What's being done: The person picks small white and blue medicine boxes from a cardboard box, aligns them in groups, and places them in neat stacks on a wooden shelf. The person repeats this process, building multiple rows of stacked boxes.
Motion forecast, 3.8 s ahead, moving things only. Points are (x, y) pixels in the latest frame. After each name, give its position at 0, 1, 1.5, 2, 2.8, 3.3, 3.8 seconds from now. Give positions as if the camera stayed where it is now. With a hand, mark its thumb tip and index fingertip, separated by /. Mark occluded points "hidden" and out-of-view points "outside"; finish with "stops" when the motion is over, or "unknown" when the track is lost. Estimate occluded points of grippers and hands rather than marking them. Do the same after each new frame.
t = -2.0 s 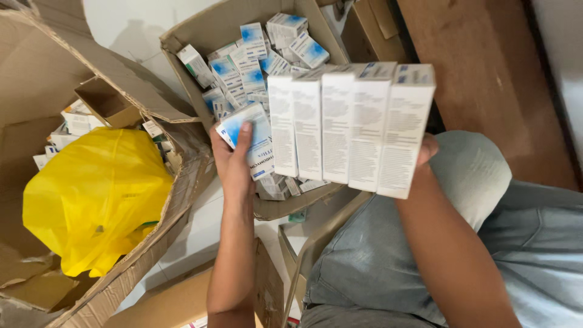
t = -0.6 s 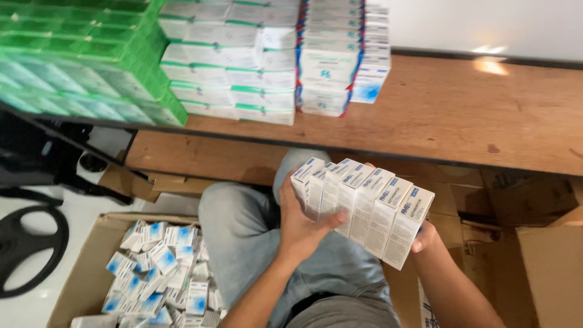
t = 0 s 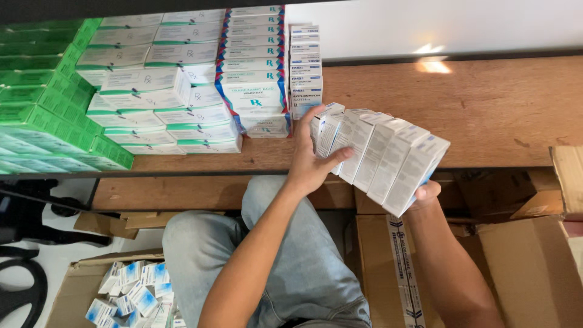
stack of five white and blue medicine boxes: (392, 162) (387, 136) (384, 138) (390, 122) (396, 115) stops
pair of white and blue medicine boxes: (328, 129) (319, 106) (325, 106) (336, 120) (329, 114) stops
left hand: (354, 154)/(320, 106) (329, 124)/(338, 95) (334, 128)/(337, 100) (330, 141)/(325, 95) (384, 166)/(394, 79) (390, 150)/(403, 80) (388, 150)/(402, 77)
right hand: (418, 189)/(390, 125) (402, 172)/(386, 94) (399, 179)/(396, 88) (393, 166)/(409, 76) (391, 159)/(416, 74) (392, 155)/(428, 75) (396, 152)/(427, 75)

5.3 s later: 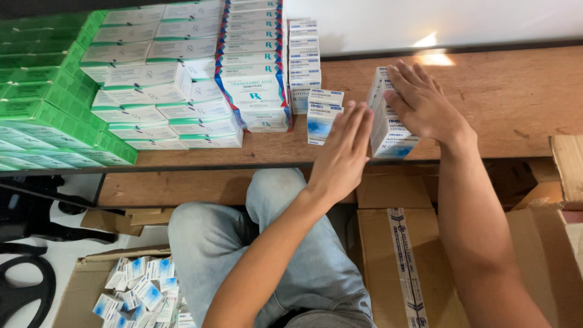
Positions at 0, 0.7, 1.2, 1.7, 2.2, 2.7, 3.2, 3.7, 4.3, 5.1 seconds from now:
stack of five white and blue medicine boxes: (392, 114) (392, 118) (392, 118) (392, 118) (392, 118) (411, 93) (412, 97) (435, 98) (413, 65) (326, 4)
pair of white and blue medicine boxes: (323, 116) (306, 118) (298, 116) (297, 123) (337, 99) stops
left hand: (366, 155)/(367, 111) (308, 150)/(298, 137) (304, 153)/(302, 139) (304, 148)/(304, 137) (386, 130)/(365, 110) (375, 75)/(369, 68) (384, 75)/(393, 67) (452, 136)/(412, 53) (404, 102)/(399, 29) (334, 35)/outside
right hand: (388, 91)/(393, 66) (317, 129)/(315, 91) (312, 142)/(320, 99) (327, 152)/(322, 103) (438, 108)/(464, 35) (462, 65)/(420, 56) (461, 71)/(424, 57) (446, 150)/(462, 48) (416, 109)/(435, 14) (333, 50)/outside

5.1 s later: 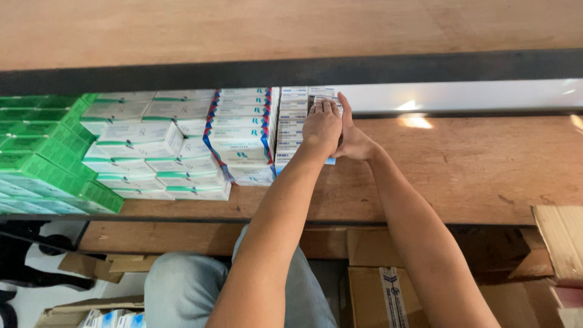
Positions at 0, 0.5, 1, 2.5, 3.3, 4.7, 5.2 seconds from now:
stack of five white and blue medicine boxes: (324, 118) (318, 124) (325, 124) (347, 143) (341, 143) hidden hidden
left hand: (329, 142)/(330, 99) (328, 136)/(316, 105) (327, 152)/(321, 114) (336, 221)/(336, 204) (328, 221)/(330, 210) outside outside
right hand: (326, 157)/(344, 92) (314, 159)/(328, 106) (317, 157)/(328, 110) (340, 184)/(357, 133) (351, 180)/(377, 129) outside outside

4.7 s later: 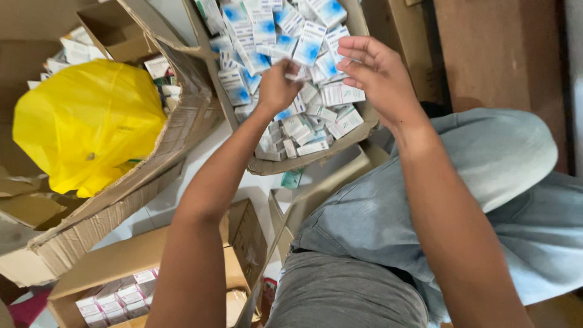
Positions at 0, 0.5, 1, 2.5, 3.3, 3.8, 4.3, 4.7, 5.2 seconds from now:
white and blue azithromycin box: hidden (254, 105) (257, 99) (278, 76) (260, 82) (258, 87) (265, 97) (254, 99) (265, 108)
white and blue azithromycin box: hidden hidden hidden hidden (296, 70) (298, 74) (294, 85) (296, 89) (302, 91)
left hand: (300, 85)/(294, 73) (262, 129)/(247, 110) (260, 113)/(260, 89) (286, 87)/(272, 73) (272, 89)/(259, 63) (271, 97)/(254, 53) (259, 83)/(252, 53) (268, 84)/(249, 73) (268, 93)/(256, 82)
right hand: (344, 67)/(344, 45) (328, 63)/(330, 39) (319, 60)/(320, 35) (288, 93)/(291, 60) (297, 88)/(303, 31) (298, 93)/(300, 35) (295, 98)/(298, 49) (296, 101)/(297, 53) (300, 95)/(304, 44)

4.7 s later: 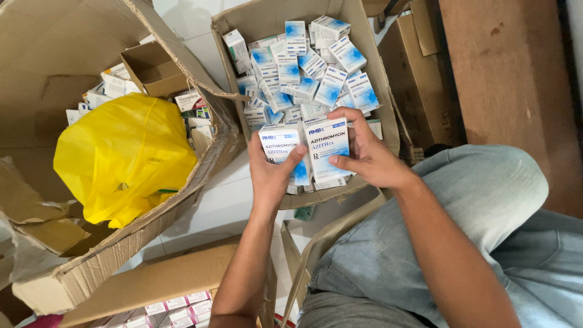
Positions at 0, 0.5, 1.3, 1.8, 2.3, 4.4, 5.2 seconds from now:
white and blue azithromycin box: (284, 155) (294, 163) (525, 244) outside outside hidden hidden
white and blue azithromycin box: (329, 149) (335, 153) outside outside outside hidden hidden
white and blue azithromycin box: (363, 92) (363, 92) (363, 92) (363, 92) (363, 92) (363, 92) (352, 81)
left hand: (301, 145)/(280, 131) (298, 151)/(286, 138) (533, 284)/(536, 227) outside outside (569, 256)/outside (346, 94)/(327, 102)
right hand: (328, 161)/(330, 116) (334, 158)/(337, 107) outside outside outside outside (372, 82)/(371, 71)

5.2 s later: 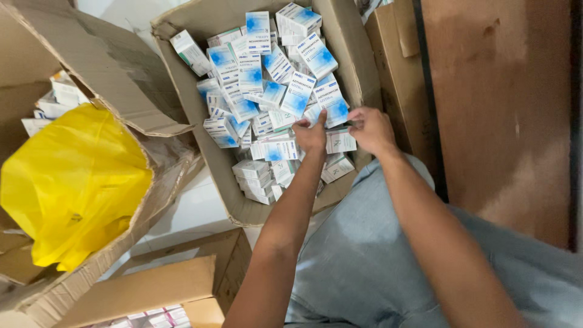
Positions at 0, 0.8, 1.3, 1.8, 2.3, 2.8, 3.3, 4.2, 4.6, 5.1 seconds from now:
white and blue azithromycin box: (332, 102) (348, 101) (382, 85) (360, 92) (345, 112) (386, 101) (368, 110) (414, 97) (413, 93) (407, 105)
white and blue azithromycin box: (314, 114) (314, 114) (317, 117) (308, 125) (324, 108) (366, 101) (344, 104) (392, 94) (391, 92) (384, 99)
white and blue azithromycin box: (298, 93) (298, 93) (298, 93) (298, 93) (298, 93) (297, 100) (314, 103) (382, 78) (381, 77) (371, 83)
white and blue azithromycin box: (316, 56) (316, 56) (316, 56) (316, 56) (316, 56) (316, 56) (316, 56) (316, 56) (317, 67) (335, 79)
left hand: (327, 113)/(307, 120) (332, 122)/(323, 115) (314, 125)/(298, 126) (305, 138)/(294, 129) (319, 131)/(312, 121) (299, 107)/(292, 118) (315, 122)/(308, 118) (316, 91)/(307, 92) (317, 82)/(310, 84) (323, 108)/(313, 92)
right hand: (349, 112)/(348, 100) (352, 107)/(373, 81) (381, 98)/(409, 75) (364, 104)/(378, 71) (341, 114)/(353, 83) (385, 88)/(386, 84) (367, 100)/(355, 93) (430, 94)/(408, 72) (430, 91)/(407, 70) (419, 100)/(397, 78)

